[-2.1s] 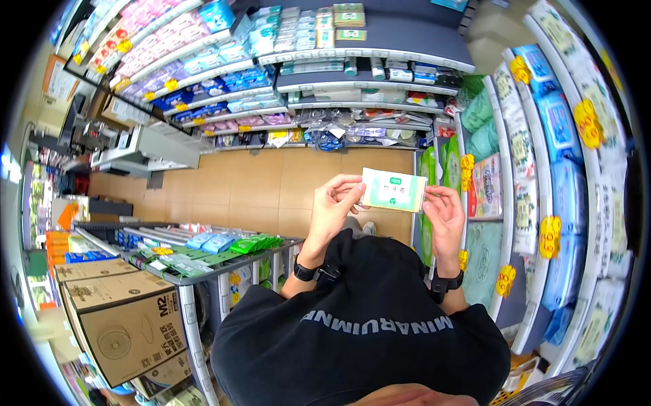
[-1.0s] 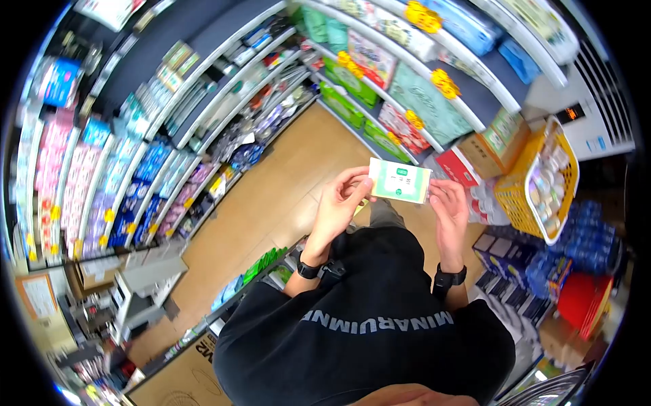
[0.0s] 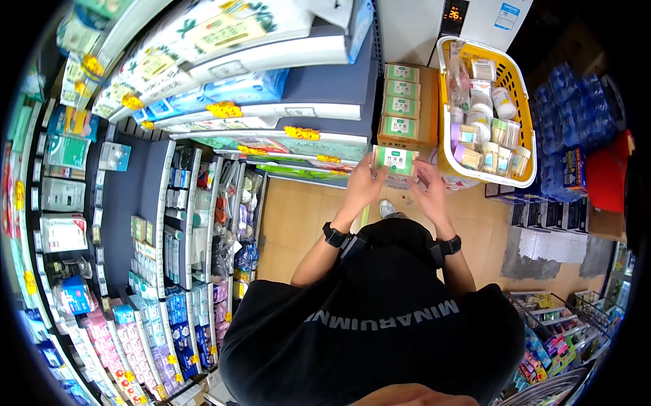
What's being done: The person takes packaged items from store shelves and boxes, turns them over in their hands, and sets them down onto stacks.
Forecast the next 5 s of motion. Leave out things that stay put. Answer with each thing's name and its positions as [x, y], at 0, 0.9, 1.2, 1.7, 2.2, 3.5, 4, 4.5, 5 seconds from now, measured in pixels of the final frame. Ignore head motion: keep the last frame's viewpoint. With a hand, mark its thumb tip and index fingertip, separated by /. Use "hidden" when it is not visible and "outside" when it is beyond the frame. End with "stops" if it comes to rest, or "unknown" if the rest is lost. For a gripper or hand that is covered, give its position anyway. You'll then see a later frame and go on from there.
green and white toothpick pack: [395, 160] [403, 126] [402, 126] [400, 127] [400, 127] [400, 127] hidden hidden hidden
left hand: [386, 169]/[375, 153] [398, 132]/[384, 119] [398, 134]/[379, 120] [398, 151]/[380, 131] [327, 195]/[319, 179] [208, 320]/[204, 312] [180, 278]/[178, 271] [175, 273]/[175, 269] [146, 268]/[145, 264]
right hand: [411, 181]/[415, 164] [410, 143]/[416, 127] [410, 143]/[416, 127] [404, 148]/[408, 131] [345, 197]/[341, 176] [218, 301]/[207, 292] [186, 254]/[178, 247] [174, 246]/[169, 242] [149, 243]/[145, 240]

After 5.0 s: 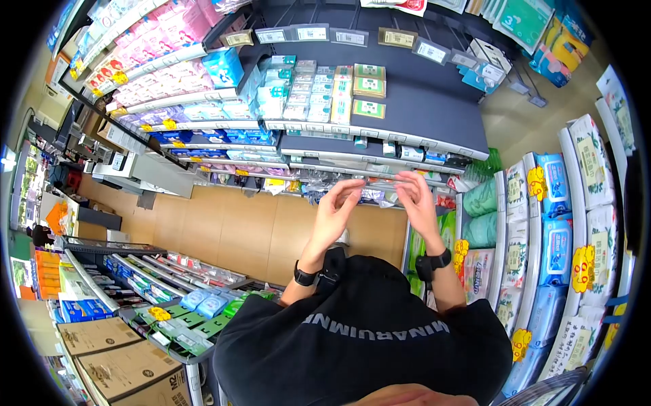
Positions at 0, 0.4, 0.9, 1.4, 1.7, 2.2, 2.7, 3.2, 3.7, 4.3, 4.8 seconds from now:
green and white toothpick pack: [369, 109] [369, 109] [367, 107] [370, 108] [371, 100] [383, 137] [393, 162] [404, 199] [413, 261] [410, 290] [402, 292]
left hand: [359, 193]/[362, 183] [348, 157]/[353, 149] [340, 143]/[345, 139] [341, 141]/[344, 137] [347, 144]/[350, 138] [364, 154]/[364, 136] [366, 165]/[364, 142] [377, 199]/[377, 177] [387, 254]/[386, 242] [393, 279]/[390, 281] [384, 278]/[376, 287]
right hand: [399, 190]/[401, 175] [370, 124]/[374, 112] [361, 117]/[362, 100] [365, 117]/[365, 98] [364, 107]/[372, 88] [390, 142]/[406, 108] [409, 178]/[423, 148] [424, 219]/[439, 189] [432, 279]/[447, 251] [424, 312]/[439, 289] [417, 316]/[432, 291]

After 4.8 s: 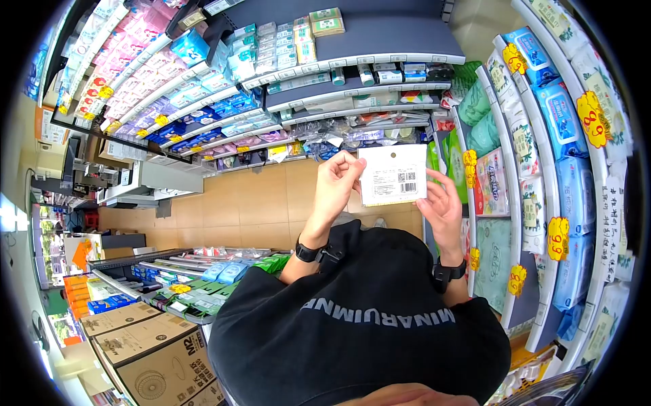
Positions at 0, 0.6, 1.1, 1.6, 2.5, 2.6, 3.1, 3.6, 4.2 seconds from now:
green and white toothpick pack: [393, 177] [392, 179] [394, 178] [404, 177] [394, 168] [396, 165] [406, 171] stops
left hand: [364, 160]/[360, 173] [362, 164]/[361, 175] [364, 164]/[362, 174] [354, 155]/[373, 166] [368, 155]/[373, 158] [368, 155]/[372, 158] [377, 165]/[381, 168] [379, 169]/[377, 172] [377, 168]/[376, 171]
right hand: [419, 201]/[428, 170] [418, 204]/[427, 173] [419, 204]/[428, 173] [431, 187]/[436, 168] [441, 184]/[429, 174] stops

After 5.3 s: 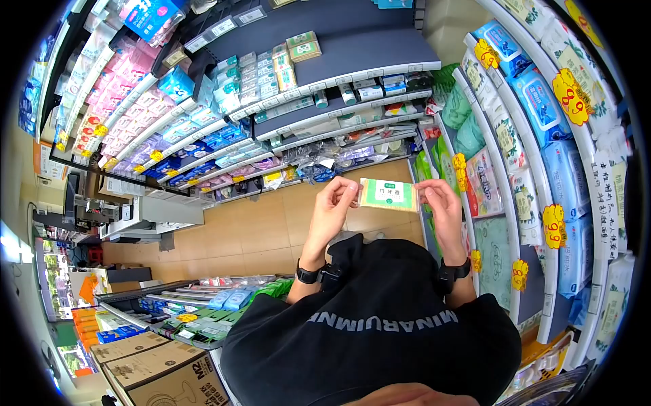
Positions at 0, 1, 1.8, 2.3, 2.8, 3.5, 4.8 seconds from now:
green and white toothpick pack: [388, 195] [402, 212] [391, 283] [416, 338] [456, 366] [519, 358] [549, 306]
left hand: [355, 186]/[358, 188] [376, 213]/[375, 206] [365, 280]/[365, 274] [401, 336]/[404, 327] [445, 368]/[460, 352] [519, 361]/[524, 351] [545, 312]/[550, 299]
right hand: [423, 193]/[422, 185] [433, 217]/[437, 201] [415, 307]/[425, 293] [424, 364]/[435, 357] [451, 391]/[461, 388] [509, 394]/[518, 390] [512, 393]/[523, 386]

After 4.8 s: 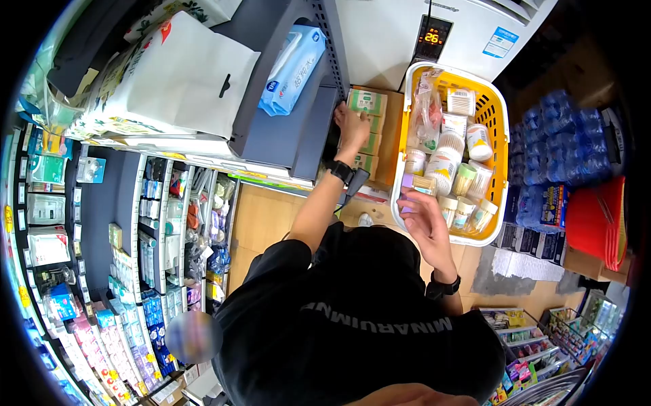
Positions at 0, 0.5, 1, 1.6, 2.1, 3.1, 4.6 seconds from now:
left hand: [360, 113]/[345, 104] [376, 127]/[370, 111] [370, 126]/[369, 107] [367, 136]/[367, 114] [340, 206]/[345, 184] [201, 350]/[196, 340] [138, 281]/[136, 275]
right hand: [406, 221]/[409, 196] [404, 220]/[406, 197] [406, 221]/[408, 197] [404, 228]/[405, 204] [363, 239]/[358, 215] [207, 348]/[194, 339] [138, 261]/[134, 259]

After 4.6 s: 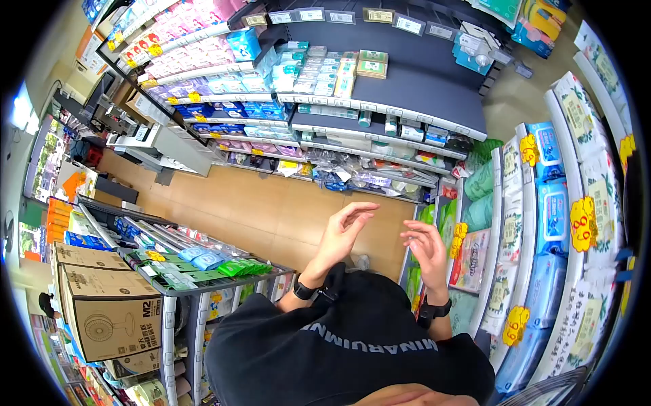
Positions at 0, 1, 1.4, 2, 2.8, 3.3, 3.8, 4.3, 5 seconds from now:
green and white toothpick pack: [371, 68] [371, 68] [371, 68] [372, 68] [370, 68] [365, 76] [373, 99] [387, 122] [400, 179]
left hand: [368, 216]/[375, 206] [343, 118]/[345, 105] [330, 92]/[334, 82] [331, 79]/[337, 73] [331, 81]/[337, 75] [340, 89]/[341, 83] [362, 111]/[357, 75] [373, 131]/[374, 99] [382, 194]/[384, 156]
right hand: [411, 243]/[411, 225] [375, 112]/[376, 102] [371, 81]/[375, 74] [373, 76]/[373, 64] [375, 74]/[374, 60] [370, 84]/[370, 65] [382, 108]/[381, 82] [396, 134]/[396, 103] [414, 200]/[428, 161]

